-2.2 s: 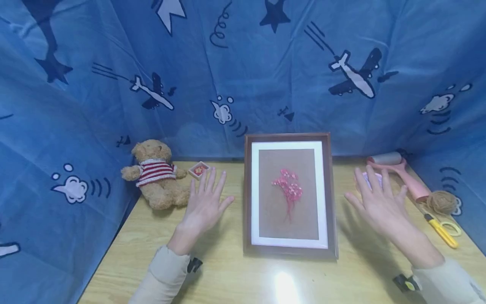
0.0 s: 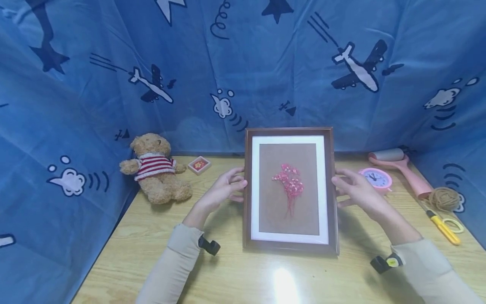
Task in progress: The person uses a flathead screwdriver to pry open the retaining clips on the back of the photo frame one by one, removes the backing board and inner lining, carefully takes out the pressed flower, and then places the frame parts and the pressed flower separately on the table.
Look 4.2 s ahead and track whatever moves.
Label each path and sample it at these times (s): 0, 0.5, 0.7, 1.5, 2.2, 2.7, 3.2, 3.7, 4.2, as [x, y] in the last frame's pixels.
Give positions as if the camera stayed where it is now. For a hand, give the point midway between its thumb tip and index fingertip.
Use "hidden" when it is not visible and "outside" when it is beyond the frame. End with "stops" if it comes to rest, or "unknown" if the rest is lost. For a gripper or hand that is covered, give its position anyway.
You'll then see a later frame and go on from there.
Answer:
brown wooden photo frame: [291, 189] [291, 189] [290, 188] [289, 178] [291, 170] [294, 161] [296, 159] [297, 160] [305, 175]
left hand: [246, 174] [246, 173] [245, 172] [242, 165] [243, 161] [247, 160] [247, 165] [248, 169] [249, 174]
right hand: [329, 173] [329, 173] [330, 172] [332, 165] [334, 161] [339, 155] [337, 154] [339, 151] [337, 168]

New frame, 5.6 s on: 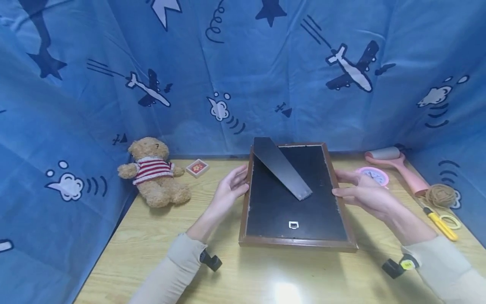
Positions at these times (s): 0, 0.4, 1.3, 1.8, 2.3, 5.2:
brown wooden photo frame: [294, 195] [292, 197] [286, 206] [286, 212] [287, 217] [284, 219]
yellow-handled flathead screwdriver: [436, 219] [436, 219] [436, 219] [436, 219] [436, 219] [423, 215]
left hand: [247, 174] [245, 178] [245, 188] [245, 193] stops
right hand: [327, 179] [324, 179] [320, 189] [319, 195] [318, 199] [417, 208]

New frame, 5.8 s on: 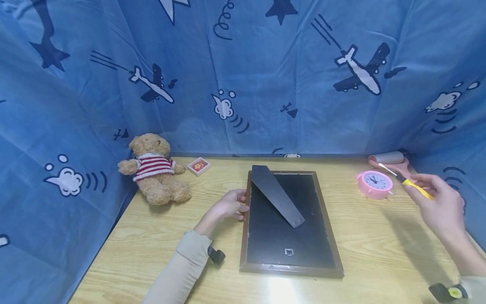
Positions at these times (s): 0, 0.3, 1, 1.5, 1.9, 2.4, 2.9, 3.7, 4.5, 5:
yellow-handled flathead screwdriver: [407, 182] [402, 176] [330, 191] [315, 200] [304, 217] [297, 229] [295, 236] [295, 247] [291, 247] [292, 244]
right hand: [400, 180] [394, 165] [326, 177] [311, 187] [297, 204] [291, 216] [289, 224] [286, 243] stops

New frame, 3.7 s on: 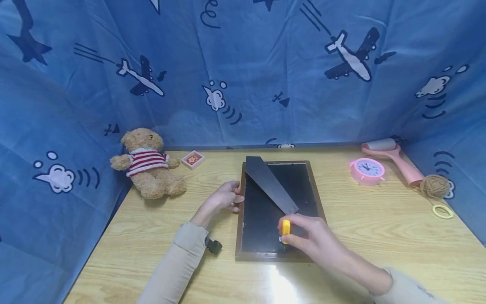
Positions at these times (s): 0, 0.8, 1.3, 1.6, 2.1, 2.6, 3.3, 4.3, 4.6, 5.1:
yellow-handled flathead screwdriver: [286, 236] [281, 235] [283, 233] [282, 234] [306, 230] [307, 233] [300, 241] [313, 181] [310, 180] [308, 182]
right hand: [279, 233] [274, 232] [275, 232] [276, 231] [304, 218] [306, 220] [297, 234] [304, 181] [301, 180] [298, 182]

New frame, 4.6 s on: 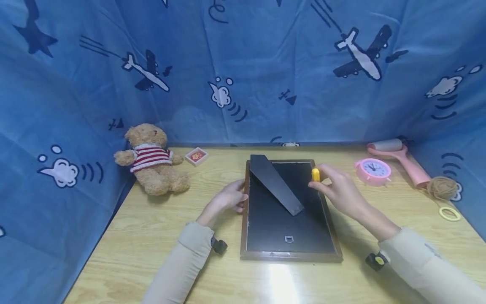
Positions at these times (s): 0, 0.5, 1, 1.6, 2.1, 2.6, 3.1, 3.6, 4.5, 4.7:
yellow-handled flathead screwdriver: [317, 180] [314, 182] [318, 179] [313, 178] [305, 179] [310, 177] [320, 176] [326, 177] [312, 178] [310, 178]
right hand: [307, 180] [304, 182] [308, 177] [304, 178] [297, 182] [302, 178] [310, 172] [318, 172] [303, 179] [303, 179]

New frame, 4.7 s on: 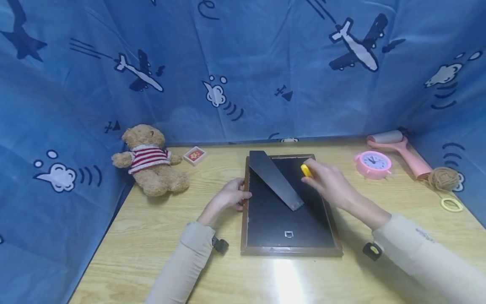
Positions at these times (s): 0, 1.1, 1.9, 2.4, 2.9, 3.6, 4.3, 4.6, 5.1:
yellow-handled flathead screwdriver: [308, 174] [328, 172] [305, 148] [302, 149] [301, 145] [300, 142] [298, 140] [299, 141] [296, 149]
right hand: [301, 175] [320, 161] [300, 147] [296, 148] [295, 144] [295, 139] [293, 134] [293, 139] [290, 150]

